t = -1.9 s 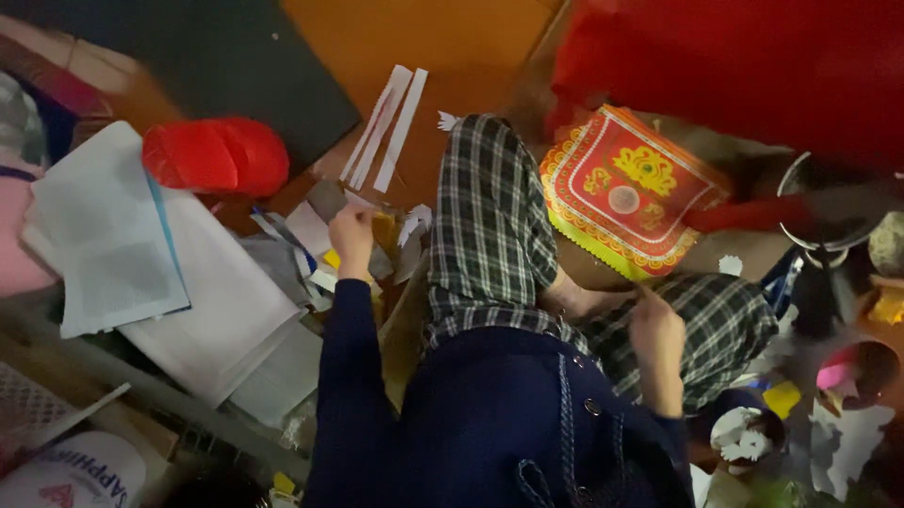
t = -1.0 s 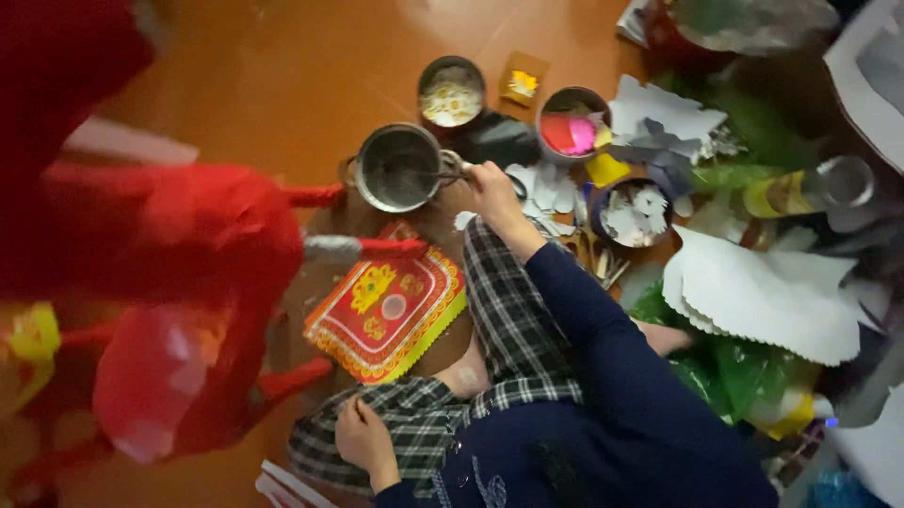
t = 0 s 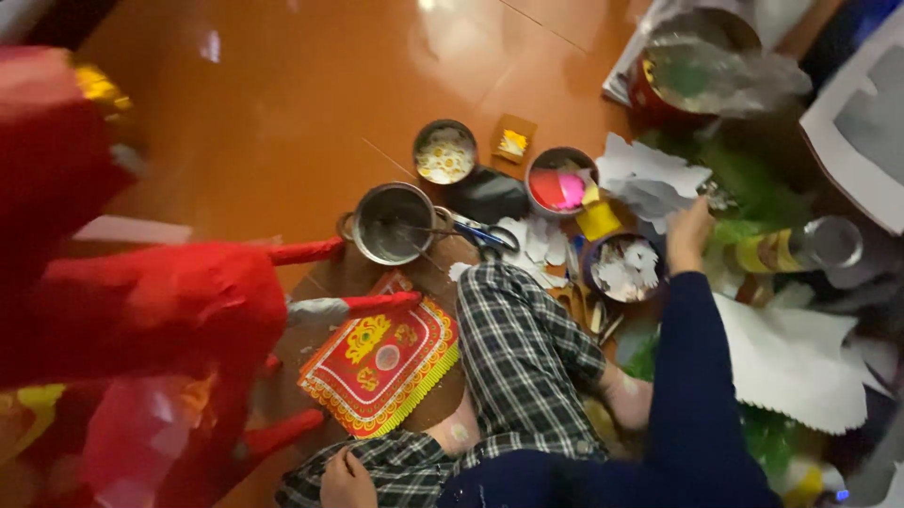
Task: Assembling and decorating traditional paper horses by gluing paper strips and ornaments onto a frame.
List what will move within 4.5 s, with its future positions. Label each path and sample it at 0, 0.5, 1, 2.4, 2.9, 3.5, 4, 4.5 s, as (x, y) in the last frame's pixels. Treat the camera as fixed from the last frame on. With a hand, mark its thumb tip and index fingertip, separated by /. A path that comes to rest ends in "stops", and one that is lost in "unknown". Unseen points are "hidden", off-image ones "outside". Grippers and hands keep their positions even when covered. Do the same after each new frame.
silver paper cutout strip: (653, 200) (648, 215) (519, 269) (396, 375) (404, 370) (388, 367) (381, 363) (355, 366)
red and yellow printed saddle paper: (381, 356) (381, 356) (381, 356) (381, 356) (381, 356) (381, 356) (371, 368) (367, 389)
left hand: (348, 454)/(348, 454) (377, 444)/(378, 435) (402, 433)/(408, 429) (372, 363)/(366, 352) (388, 364)/(381, 347) (361, 355)/(362, 341) (320, 462)/(325, 445) (310, 454)/(316, 429)
right hand: (682, 215)/(688, 203) (674, 216)/(676, 215) (522, 293)/(519, 291) (406, 377)/(408, 368) (412, 381)/(402, 367) (416, 438)/(413, 432) (383, 428)/(385, 425) (365, 389)/(359, 388)

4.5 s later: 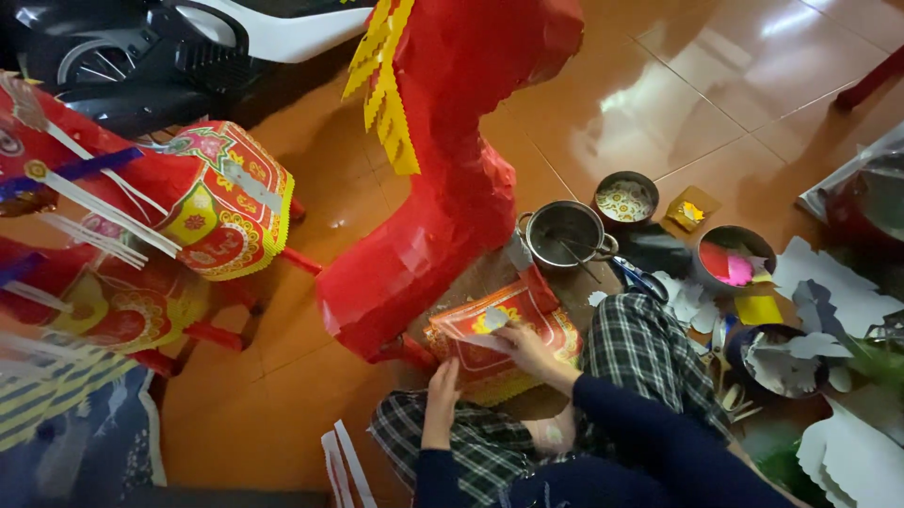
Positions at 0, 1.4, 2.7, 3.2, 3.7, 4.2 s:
silver paper cutout strip: (489, 327) (444, 369) (440, 305) stops
red and yellow printed saddle paper: (500, 343) (434, 374) (434, 304) stops
left hand: (454, 358)/(457, 348) (349, 383)/(345, 374) (337, 337)/(329, 345) (340, 335)/(326, 343) (394, 279)/(360, 258) (398, 261)/(374, 244)
right hand: (497, 344)/(492, 341) (520, 290)/(508, 289) (491, 242)/(494, 243) (485, 238)/(491, 237) (487, 238)/(493, 237) (473, 246)/(499, 166)

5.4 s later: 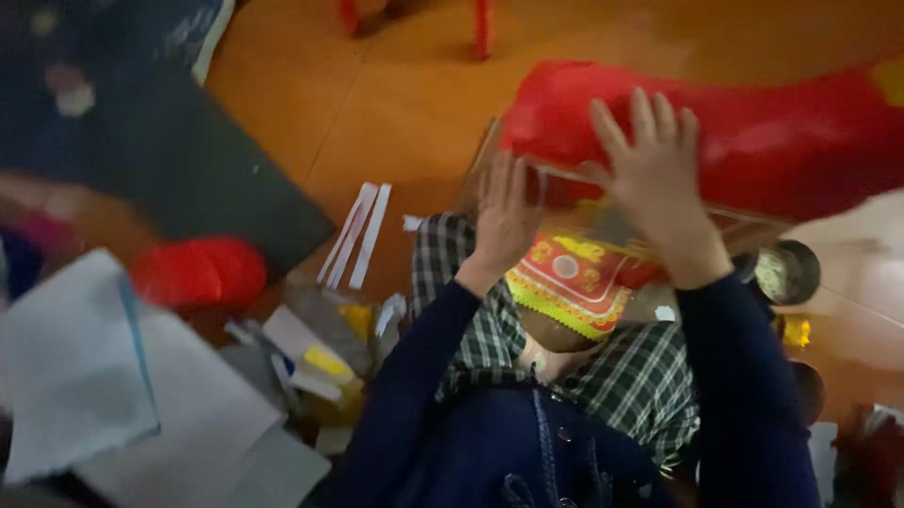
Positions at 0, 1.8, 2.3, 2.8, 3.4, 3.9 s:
thin glue stick: hidden (727, 271) (715, 261) (686, 267) (698, 340) (663, 299)
white paper strip: (347, 234) hidden hidden (361, 205) (648, 248) (669, 257)
right hand: (588, 168)/(597, 107) (720, 293)/(723, 289) (693, 287)/(702, 275) (669, 298)/(670, 289) (700, 361)/(696, 350) (680, 364)/(683, 338)

